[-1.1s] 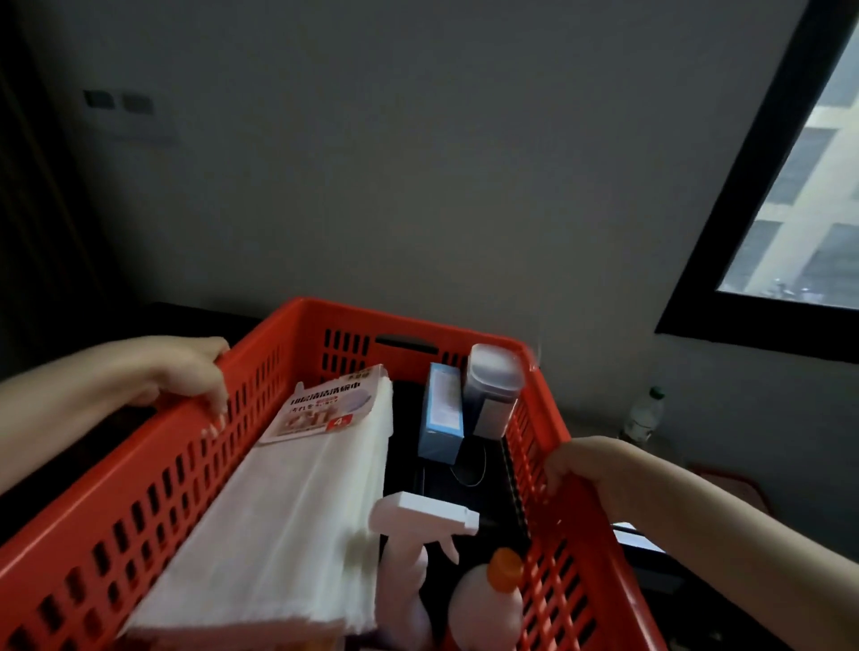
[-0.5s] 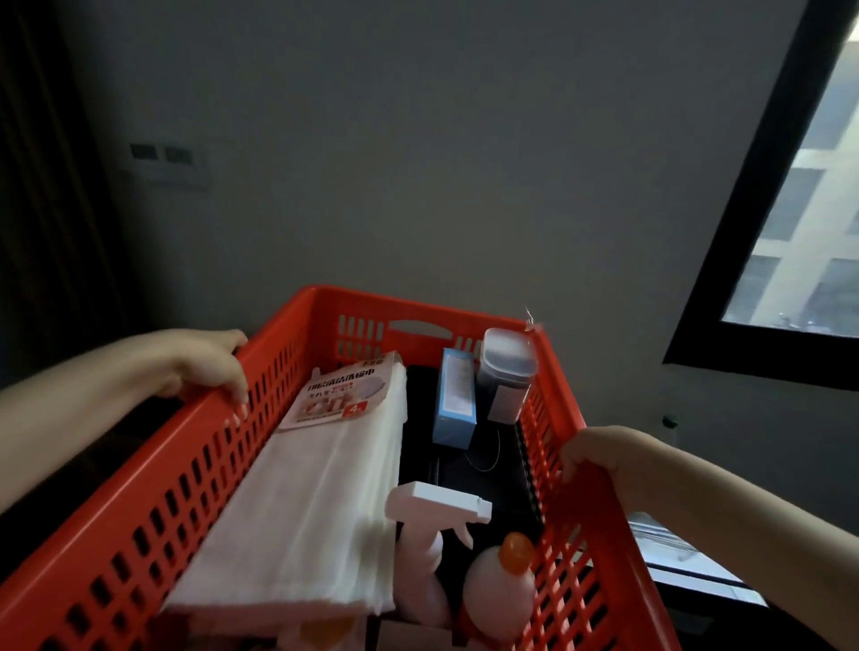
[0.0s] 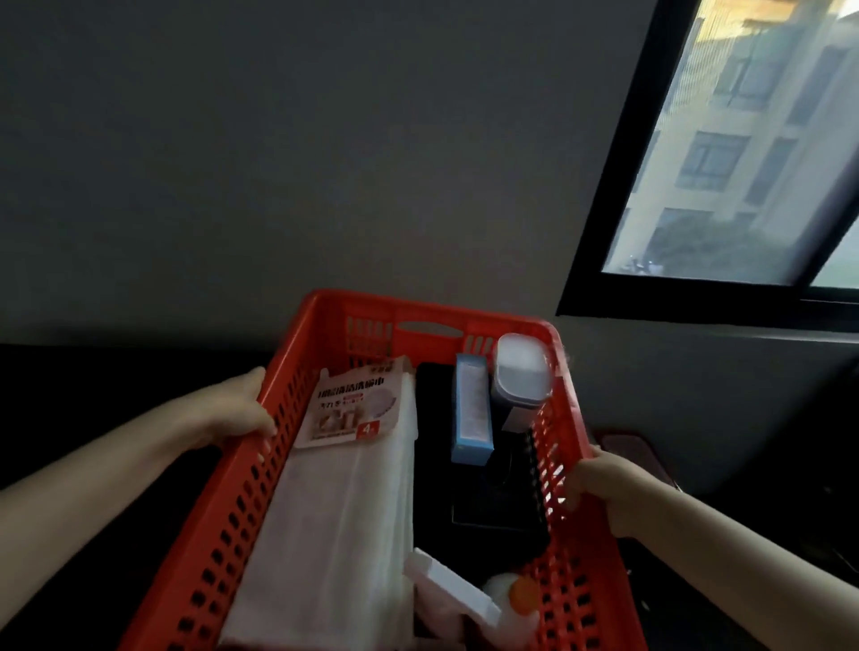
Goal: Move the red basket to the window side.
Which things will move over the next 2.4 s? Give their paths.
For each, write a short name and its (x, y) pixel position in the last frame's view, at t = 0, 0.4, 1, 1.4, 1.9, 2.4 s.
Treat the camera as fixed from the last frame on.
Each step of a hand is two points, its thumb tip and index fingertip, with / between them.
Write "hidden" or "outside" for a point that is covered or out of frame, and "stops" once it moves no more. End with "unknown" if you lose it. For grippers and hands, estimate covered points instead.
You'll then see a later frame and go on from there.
red plastic basket of supplies: (409, 490) (401, 453) (398, 388) (383, 364) (370, 336) (364, 335)
left hand: (264, 429)/(276, 394) (300, 359)/(300, 353) (312, 305)/(309, 303) (298, 292)/(293, 288) (292, 274)/(290, 270) (288, 273)/(288, 271)
right hand: (581, 506)/(550, 471) (547, 412)/(543, 408) (503, 335)/(507, 336) (476, 313)/(477, 314) (455, 286)/(459, 289) (452, 287)/(456, 293)

